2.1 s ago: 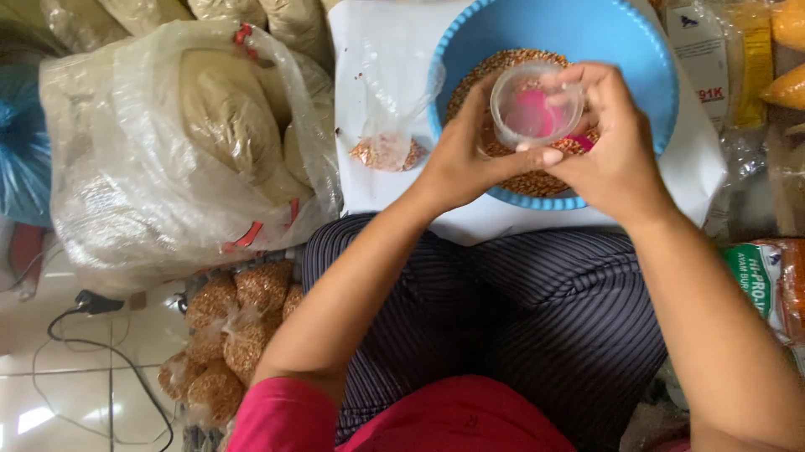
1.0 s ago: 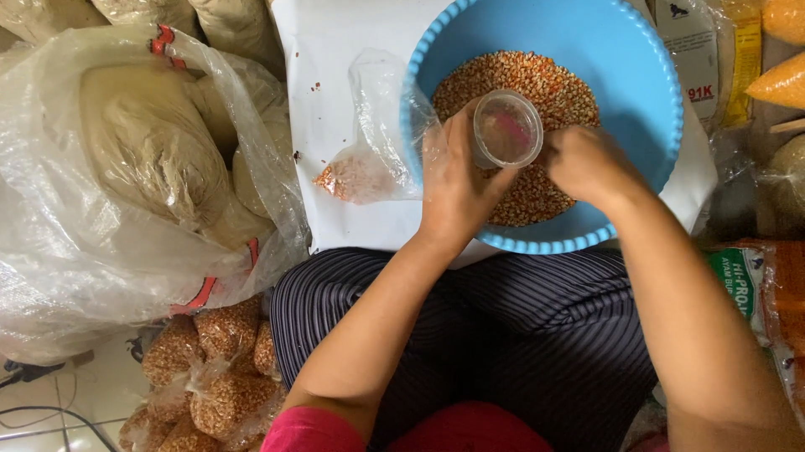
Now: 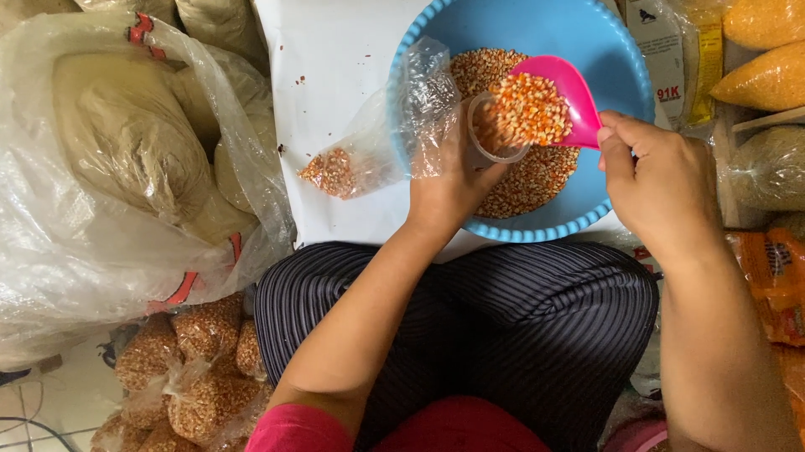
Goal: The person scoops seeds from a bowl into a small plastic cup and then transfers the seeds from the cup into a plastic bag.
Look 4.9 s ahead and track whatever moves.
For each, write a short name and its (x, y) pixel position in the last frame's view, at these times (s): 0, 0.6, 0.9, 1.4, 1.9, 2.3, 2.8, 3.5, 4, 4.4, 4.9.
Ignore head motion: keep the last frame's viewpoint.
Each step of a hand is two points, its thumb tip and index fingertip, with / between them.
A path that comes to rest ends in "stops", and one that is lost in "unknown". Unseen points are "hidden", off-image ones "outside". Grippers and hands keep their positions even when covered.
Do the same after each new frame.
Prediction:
pink plastic scoop: (556, 104) (553, 103) (557, 99) (578, 81) (518, 172) (585, 102) (545, 110) (553, 99) (559, 91) (559, 83) (556, 120)
right hand: (613, 139)/(607, 118) (609, 137)/(604, 118) (616, 133)/(610, 112) (635, 115)/(630, 98) (543, 176)/(543, 172) (645, 136)/(640, 120) (602, 142)/(597, 123) (615, 135)/(608, 114) (620, 129)/(617, 108) (606, 97)/(603, 113) (600, 144)/(597, 129)

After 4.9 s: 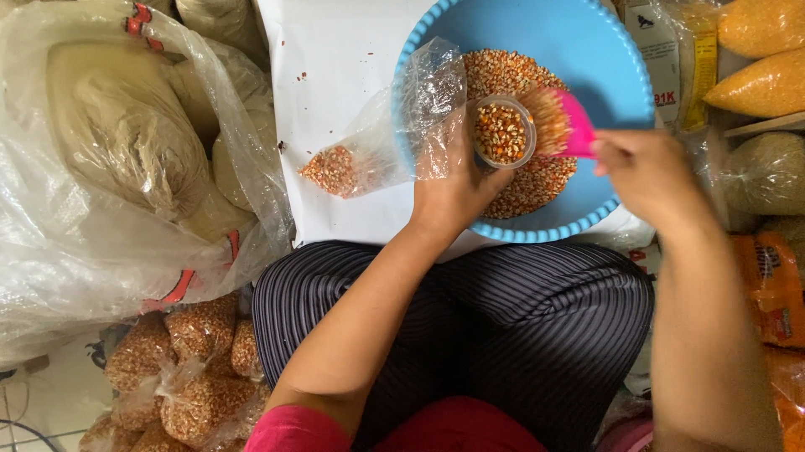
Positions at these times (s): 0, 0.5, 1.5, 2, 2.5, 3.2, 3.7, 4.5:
small clear plastic cup: (503, 133) (503, 139) (497, 144) (504, 140) (506, 137) (508, 149) (508, 146) (543, 133)
pink plastic scoop: (558, 124) (549, 118) (533, 130) (554, 93) (586, 109) (547, 111) (576, 111) (563, 164)
left hand: (507, 169)/(465, 103) (508, 170)/(464, 106) (512, 170)/(470, 105) (512, 175)/(481, 108) (519, 171)/(482, 105) (526, 183)/(489, 128) (523, 187)/(476, 120) (516, 200)/(495, 186)
right hand: (601, 149)/(598, 134) (611, 149)/(606, 127) (582, 184)/(580, 140) (594, 138)/(601, 104) (622, 163)/(631, 126) (583, 158)/(587, 126) (603, 150)/(609, 122) (506, 153)/(550, 108)

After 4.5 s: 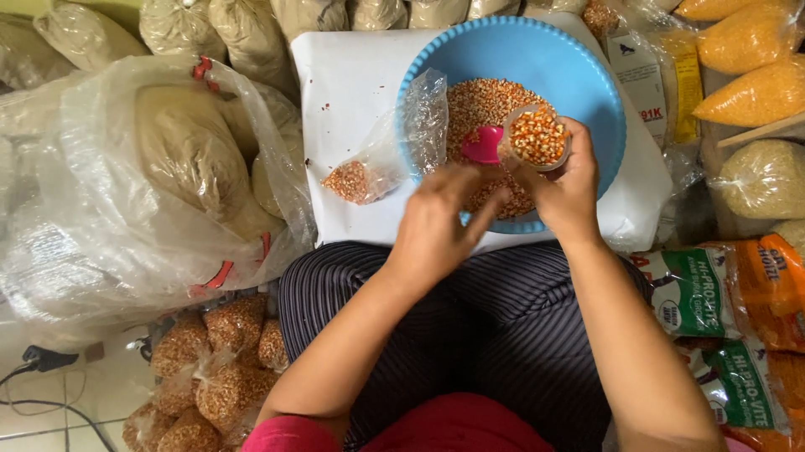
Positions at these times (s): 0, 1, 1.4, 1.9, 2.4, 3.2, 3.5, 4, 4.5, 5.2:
small clear plastic cup: (536, 138) (410, 126) (371, 120) (410, 116) (548, 147) (480, 123) (482, 124) (488, 130) (485, 136) (489, 138)
pink plastic scoop: (485, 146) (485, 146) (485, 146) (485, 146) (485, 146) (563, 89) (502, 171) (572, 108) (530, 112) (535, 102)
open clear plastic bag of seeds: (390, 151) (386, 158) (371, 161) (374, 163) (369, 145) stops
left hand: (506, 199)/(487, 187) (373, 126)/(341, 69) (345, 131)/(299, 81) (354, 114)/(328, 94) (563, 195)/(530, 105) (488, 159)/(452, 96) (492, 159)/(454, 98) (490, 164)/(453, 103) (501, 168)/(461, 106) (494, 172)/(464, 106)
right hand: (501, 157)/(542, 115) (430, 145)/(422, 102) (383, 117)/(353, 91) (414, 142)/(383, 67) (538, 194)/(567, 110) (599, 103)/(604, 94) (514, 169)/(508, 170) (616, 142)/(609, 122) (577, 143)/(573, 119) (590, 141)/(582, 108)

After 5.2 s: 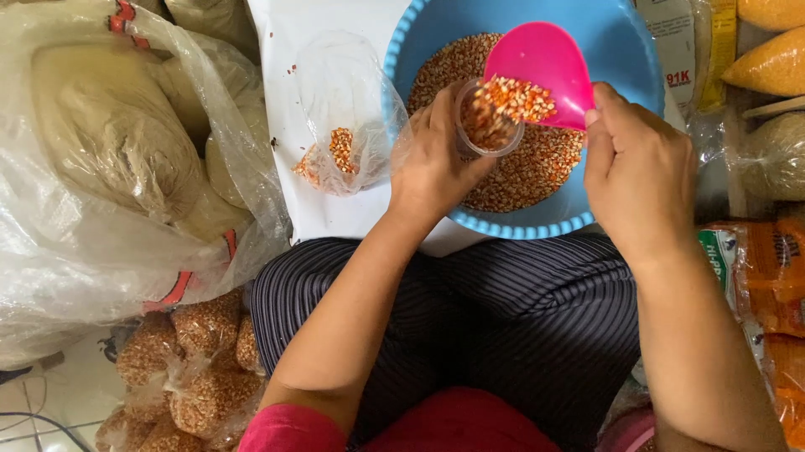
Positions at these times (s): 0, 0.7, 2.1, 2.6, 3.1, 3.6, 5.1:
pink plastic scoop: (542, 78) (506, 176) (558, 91) (559, 78) (551, 84) (543, 124) (547, 89)
right hand: (605, 124)/(598, 85) (524, 174)/(522, 175) (620, 127)/(614, 103) (622, 120)/(617, 88) (596, 102)/(596, 108) (580, 145)/(575, 130) (590, 147)/(597, 100)

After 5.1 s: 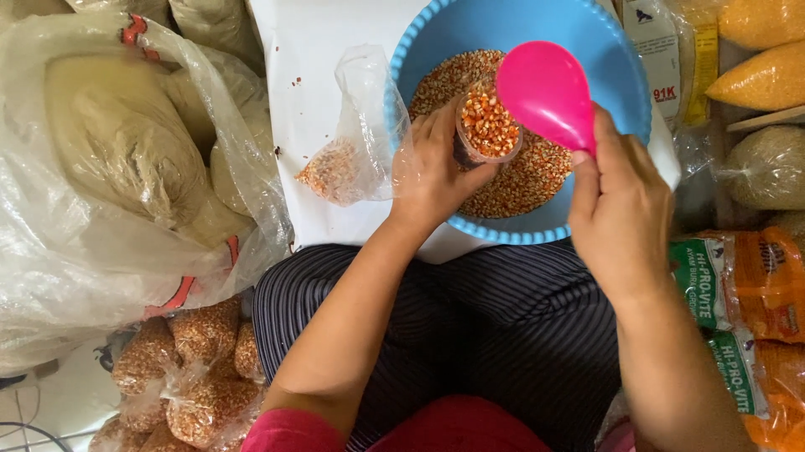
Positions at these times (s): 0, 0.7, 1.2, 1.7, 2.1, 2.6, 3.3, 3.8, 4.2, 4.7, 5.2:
small clear plastic cup: (487, 129) (486, 132) (492, 136) (504, 154) (512, 107) (407, 91) (378, 94) (556, 105) (491, 103) (484, 91) (492, 96)
pink plastic scoop: (548, 95) (541, 93) (546, 102) (475, 114) (475, 114) (475, 114) (475, 114) (475, 114) (505, 124) (522, 115) (546, 89)
open clear plastic bag of seeds: (355, 141) (355, 141) (355, 141) (355, 141) (355, 141) (373, 137) (372, 142) (365, 133) stops
left hand: (495, 165)/(458, 96) (500, 165)/(463, 101) (499, 173)/(465, 106) (504, 193)/(484, 127) (389, 114)/(318, 63) (339, 119)/(288, 46) (339, 109)/(273, 51) (562, 190)/(503, 77) (513, 127)/(474, 73) (510, 118)/(464, 60) (506, 129)/(473, 65)
right hand: (589, 152)/(597, 107) (572, 146)/(576, 107) (580, 145)/(583, 111) (458, 191)/(506, 113) (475, 143)/(520, 54) (423, 130)/(402, 37) (400, 88)/(321, 67) (524, 154)/(589, 51) (520, 174)/(527, 144) (557, 145)/(548, 128) (587, 110)/(577, 98)

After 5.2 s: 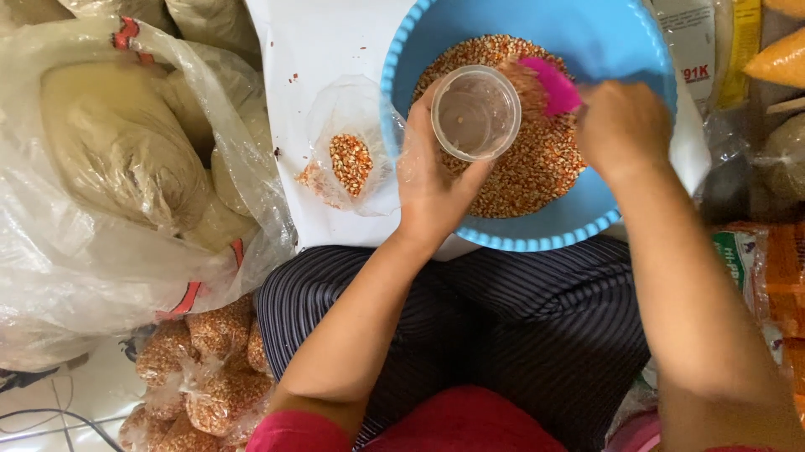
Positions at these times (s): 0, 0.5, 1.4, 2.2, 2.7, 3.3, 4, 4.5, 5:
small clear plastic cup: (475, 114) (479, 122) (488, 133) stops
pink plastic scoop: (545, 87) (518, 156) (542, 110) (552, 98) (574, 61) (564, 80) (553, 102) (548, 106) (546, 102)
left hand: (495, 148)/(450, 84) (495, 157)/(454, 91) (499, 170)/(457, 106) (496, 171)/(452, 109) (497, 168)/(446, 102) (511, 164)/(457, 111) (493, 170)/(448, 105) stops
right hand: (592, 110)/(580, 95) (555, 168)/(546, 164) (605, 164)/(600, 136) (613, 158)/(608, 120) (629, 126)/(629, 95) (520, 152)/(508, 138) (626, 155)/(614, 122) (627, 161)/(609, 122) (622, 161)/(611, 122)

